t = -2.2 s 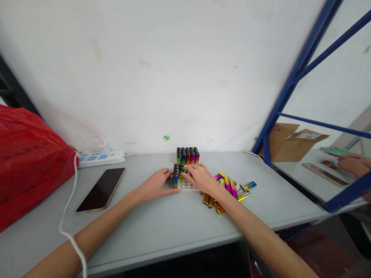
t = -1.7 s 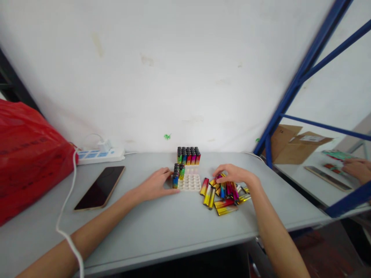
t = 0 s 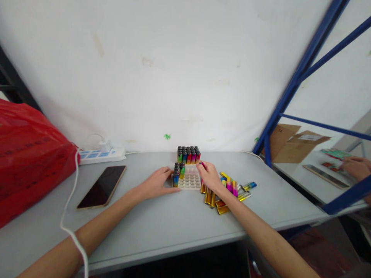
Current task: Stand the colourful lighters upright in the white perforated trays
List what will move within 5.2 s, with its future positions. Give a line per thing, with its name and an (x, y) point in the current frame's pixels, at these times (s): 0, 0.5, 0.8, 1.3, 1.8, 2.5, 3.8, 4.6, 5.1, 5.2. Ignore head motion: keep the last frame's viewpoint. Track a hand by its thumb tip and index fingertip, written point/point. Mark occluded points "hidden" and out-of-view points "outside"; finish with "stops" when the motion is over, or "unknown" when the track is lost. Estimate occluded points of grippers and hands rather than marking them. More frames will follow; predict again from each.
purple and gold lighter: (202, 166) (191, 175) (188, 174) (185, 174) (183, 174) stops
silver and gold lighter: hidden hidden hidden hidden hidden hidden hidden (216, 167) (205, 161) (204, 161)
right hand: (196, 162)/(201, 172) (186, 170)/(192, 177) (183, 174)/(188, 179) (181, 175)/(184, 176) (180, 177)/(186, 177) (196, 167)/(199, 172) (213, 179)/(212, 166) (213, 168)/(209, 159) (199, 156)/(199, 151) (201, 155)/(199, 153)

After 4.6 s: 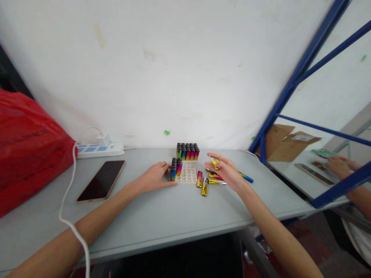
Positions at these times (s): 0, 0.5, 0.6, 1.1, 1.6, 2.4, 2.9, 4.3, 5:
silver and gold lighter: (214, 163) (203, 158) (203, 157) (203, 159) (199, 159) (181, 173) stops
magenta and gold lighter: hidden hidden hidden hidden hidden hidden (216, 158) (216, 150) (207, 159)
right hand: (212, 164)/(208, 155) (199, 152)/(198, 147) (200, 151)/(198, 149) (201, 151)/(205, 162) (197, 152)/(193, 161) (178, 171)/(184, 174) (212, 153)/(212, 159) (214, 140)/(216, 155) (206, 148)/(208, 161)

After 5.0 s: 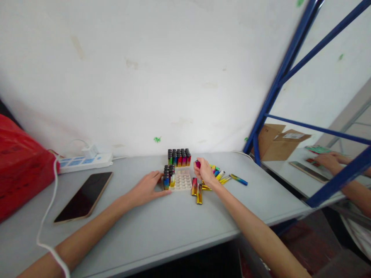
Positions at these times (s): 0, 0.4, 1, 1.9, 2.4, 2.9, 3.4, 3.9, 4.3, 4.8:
magenta and gold lighter: (198, 165) (189, 171) (173, 182) (170, 184) stops
blue and gold lighter: hidden hidden hidden (206, 170) (206, 166) (203, 161) (201, 164) (179, 173) stops

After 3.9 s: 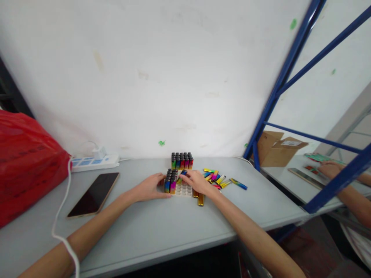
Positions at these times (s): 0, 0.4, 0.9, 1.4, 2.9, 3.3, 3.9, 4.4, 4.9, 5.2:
green and yellow lighter: hidden hidden hidden (206, 166) (199, 168) (186, 178) (180, 177) stops
light blue and gold lighter: hidden hidden hidden hidden hidden hidden hidden (205, 174) (201, 173) (200, 164)
right hand: (179, 174)/(184, 180) (176, 177)/(181, 178) (196, 170)/(194, 168) (204, 166)/(204, 167) (193, 164)/(197, 172) (184, 174)/(190, 180) (185, 174)/(191, 178) (201, 178)/(205, 171) (197, 176)/(201, 169) (198, 166)/(197, 158)

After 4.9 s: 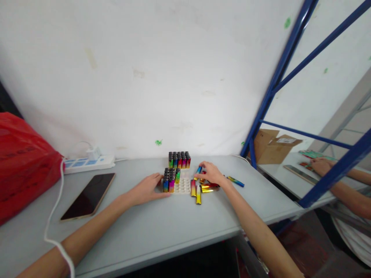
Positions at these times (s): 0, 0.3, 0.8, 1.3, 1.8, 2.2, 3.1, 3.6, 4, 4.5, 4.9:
light blue and gold lighter: (198, 171) (197, 163) (194, 165) (197, 170) (196, 171) (190, 171) (177, 178) stops
red and gold lighter: hidden hidden hidden hidden hidden hidden hidden (204, 171) (197, 170) stops
right hand: (195, 175)/(198, 168) (195, 165)/(194, 157) (191, 164)/(191, 169) (190, 167)/(196, 175) (189, 168)/(196, 176) (185, 170)/(189, 176) (191, 169)/(193, 173) (199, 174)/(202, 171) (198, 170)/(196, 168) (191, 162)/(195, 171) (191, 166)/(197, 174)

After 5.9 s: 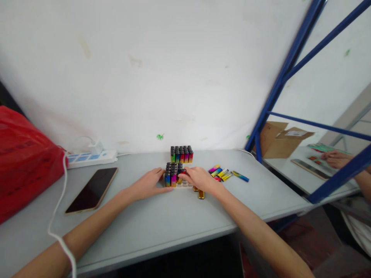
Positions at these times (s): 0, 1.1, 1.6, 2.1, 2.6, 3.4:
silver and gold lighter: hidden (222, 172) (216, 160) (191, 161) (191, 162) (184, 179)
right hand: (178, 177)/(184, 176) (223, 176)/(222, 173) (217, 161)/(215, 162) (191, 152)/(189, 160) (187, 159)/(195, 169) (179, 174)/(188, 180)

